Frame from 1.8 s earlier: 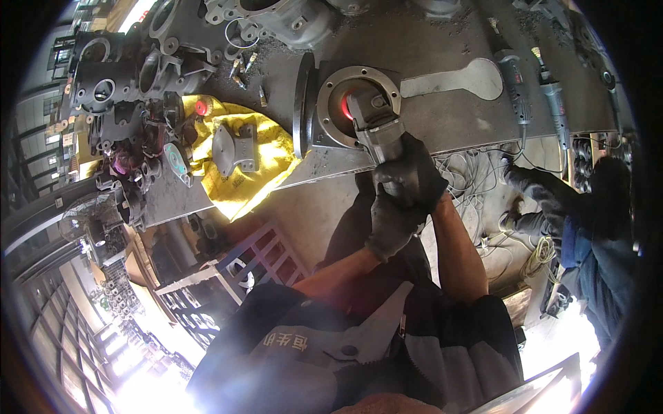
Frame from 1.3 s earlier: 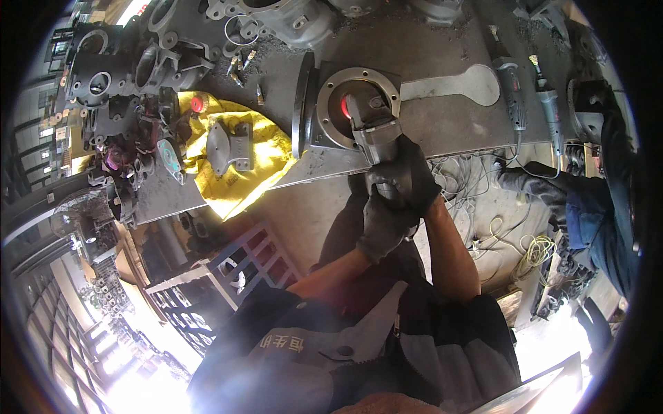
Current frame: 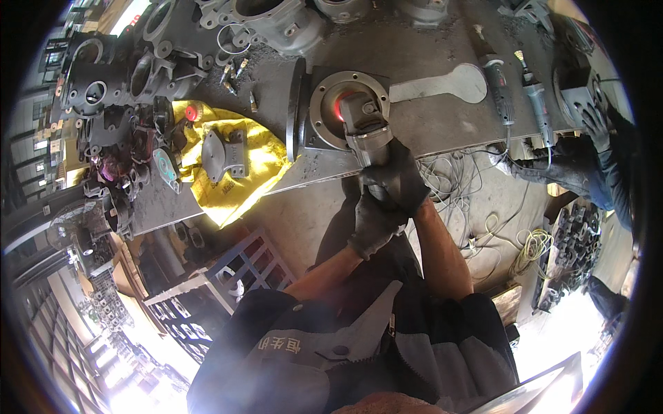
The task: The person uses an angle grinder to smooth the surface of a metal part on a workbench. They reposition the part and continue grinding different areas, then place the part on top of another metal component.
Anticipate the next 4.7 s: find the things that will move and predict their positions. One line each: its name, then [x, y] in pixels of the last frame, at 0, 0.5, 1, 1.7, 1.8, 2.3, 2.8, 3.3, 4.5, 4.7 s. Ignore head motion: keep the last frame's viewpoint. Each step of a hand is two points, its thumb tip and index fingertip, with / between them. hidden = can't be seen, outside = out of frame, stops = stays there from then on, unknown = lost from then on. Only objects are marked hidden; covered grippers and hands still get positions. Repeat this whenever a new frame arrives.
angle grinder with red wire brush: [370, 143] [366, 138] [365, 145] [361, 143] [360, 141] [357, 146] [362, 143] [356, 149] [360, 145] [364, 146]
left hand: [410, 210]/[387, 181] [401, 213]/[378, 180] [400, 216]/[381, 182] [390, 218]/[380, 185] [389, 220]/[381, 186] [387, 219]/[378, 185] [392, 219]/[384, 189] [388, 224]/[378, 195] [392, 225]/[385, 198] [398, 221]/[384, 194]
right hand: [365, 175]/[369, 146] [359, 172]/[366, 145] [354, 174]/[363, 146] [351, 171]/[362, 147] [349, 169]/[363, 144] [351, 176]/[363, 148] [350, 174]/[366, 141] [348, 180]/[366, 148] [352, 178]/[363, 149] [354, 178]/[366, 152]

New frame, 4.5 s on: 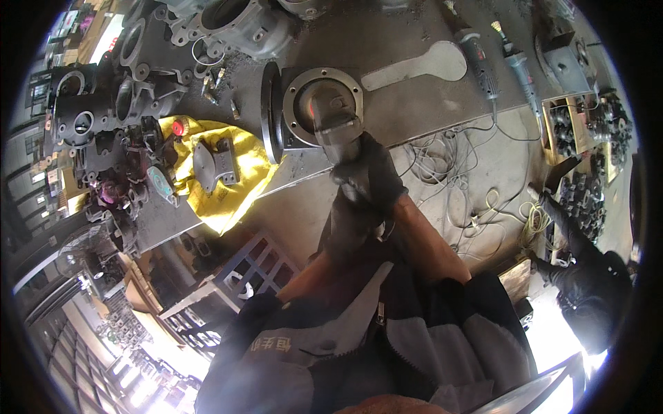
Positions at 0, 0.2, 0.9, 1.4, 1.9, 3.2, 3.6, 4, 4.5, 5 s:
angle grinder with red wire brush: [340, 139] [344, 139] [349, 144] [350, 139] [355, 143] [362, 135] [362, 136] [356, 137] stops
left hand: [381, 213]/[372, 188] [388, 209]/[370, 184] [410, 198]/[386, 179] [418, 190]/[395, 173] [423, 185]/[394, 167] [428, 187]/[397, 173] [424, 184]/[394, 171] [419, 185]/[391, 173] [417, 184]/[382, 171] [411, 181]/[384, 172]
right hand: [335, 172]/[344, 142] [337, 171]/[348, 144] [352, 178]/[359, 147] [355, 173]/[361, 142] [361, 173]/[366, 142] [368, 172]/[364, 144] [363, 171]/[358, 141] [361, 171]/[359, 142] stops

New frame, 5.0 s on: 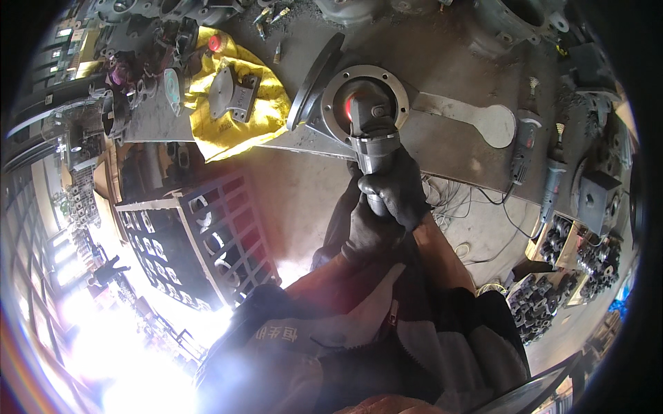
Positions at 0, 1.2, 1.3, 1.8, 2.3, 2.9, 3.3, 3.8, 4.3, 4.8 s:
left hand: [404, 211]/[385, 187] [409, 215]/[391, 185] [409, 214]/[390, 183] [409, 213]/[396, 186] [404, 218]/[391, 188] [403, 225]/[383, 190] [402, 227]/[384, 192] [398, 219]/[380, 185] stops

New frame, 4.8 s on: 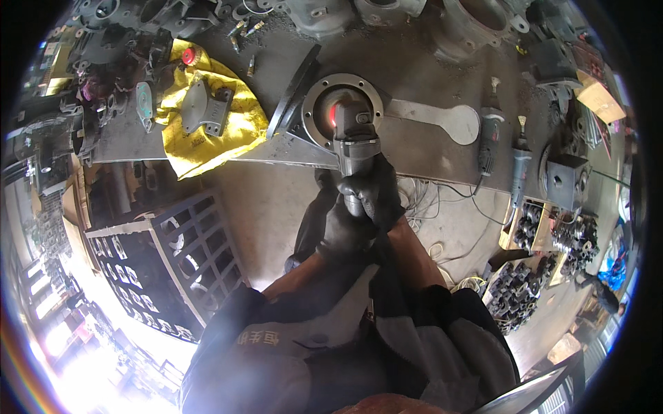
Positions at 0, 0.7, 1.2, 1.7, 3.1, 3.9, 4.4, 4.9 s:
angle grinder with red wire brush: [357, 151] [396, 154] [432, 171] [449, 178] [458, 209] [438, 210] [440, 178] [403, 146]
square metal housing with round flanges: [327, 111] [327, 111] [327, 111] [327, 111] [338, 92] [327, 100] stops
left hand: [376, 217]/[360, 192] [381, 234]/[373, 194] [393, 238]/[392, 207] [407, 212]/[395, 172] [307, 75]/[313, 67] [316, 156]/[302, 134] [403, 263]/[401, 222] [396, 234]/[388, 196]
right hand: [342, 178]/[351, 154] [370, 180]/[382, 164] [417, 178]/[416, 172] [445, 185]/[440, 170] [462, 218]/[452, 203] [440, 212]/[434, 202] [423, 207]/[423, 191] [405, 176]/[417, 157]

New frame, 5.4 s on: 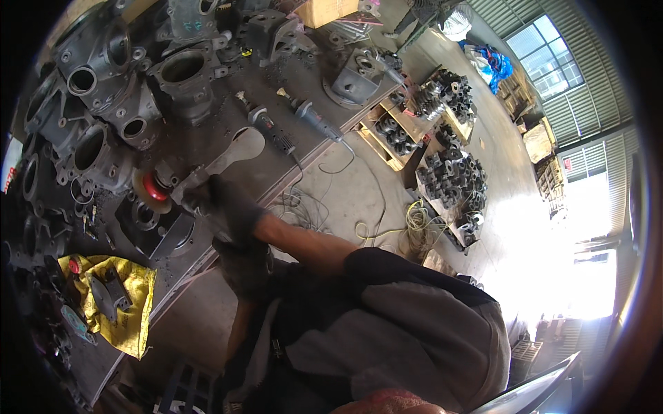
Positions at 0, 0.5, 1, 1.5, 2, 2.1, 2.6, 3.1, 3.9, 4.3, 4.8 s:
angle grinder with red wire brush: [193, 195] [202, 214] [191, 204] [175, 216] [176, 216] [175, 216] [176, 197] [174, 195] [191, 205] [188, 208] [201, 215]
left hand: [262, 233]/[222, 230] [274, 241]/[252, 226] [257, 221]/[241, 215] [240, 234]/[228, 225] [240, 231]/[231, 224] [237, 229]/[230, 222] [236, 217]/[227, 210] [231, 215]/[224, 208] [251, 225]/[245, 221] [247, 227]/[240, 221] [272, 234]/[256, 227]
right hand: [200, 202]/[199, 192] [212, 218]/[202, 212] [201, 228]/[200, 209] [185, 237]/[184, 221] [186, 237]/[184, 223] [184, 236]/[182, 222] [185, 218]/[185, 203] [185, 216]/[185, 200] [202, 227]/[201, 210] [199, 230]/[198, 213] [211, 239]/[208, 220]

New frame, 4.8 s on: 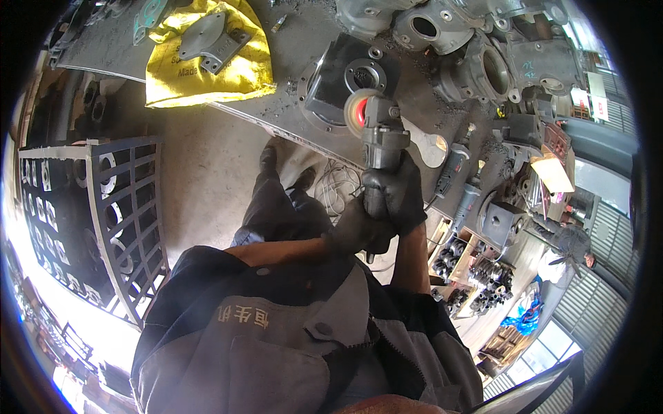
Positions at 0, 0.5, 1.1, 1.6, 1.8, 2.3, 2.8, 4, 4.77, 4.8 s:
angle grinder with red wire brush: [382, 147] [393, 145] [392, 143] [396, 151] [396, 140] [384, 130] [396, 99] [404, 90] [395, 88] [395, 88]
left hand: [391, 230]/[386, 207] [400, 227]/[394, 207] [400, 223]/[395, 202] [398, 226]/[395, 206] [394, 220]/[391, 198] [386, 211]/[383, 192] [398, 179]/[397, 160] [406, 169]/[407, 152] [398, 164]/[400, 147] [396, 164]/[399, 148]
right hand: [370, 172]/[381, 157] [377, 171]/[389, 154] [376, 168]/[387, 152] [376, 174]/[390, 158] [376, 168]/[389, 150] [366, 154]/[379, 141] [380, 118]/[388, 108] [387, 108]/[395, 102] [382, 103]/[390, 95] [381, 103]/[388, 94]

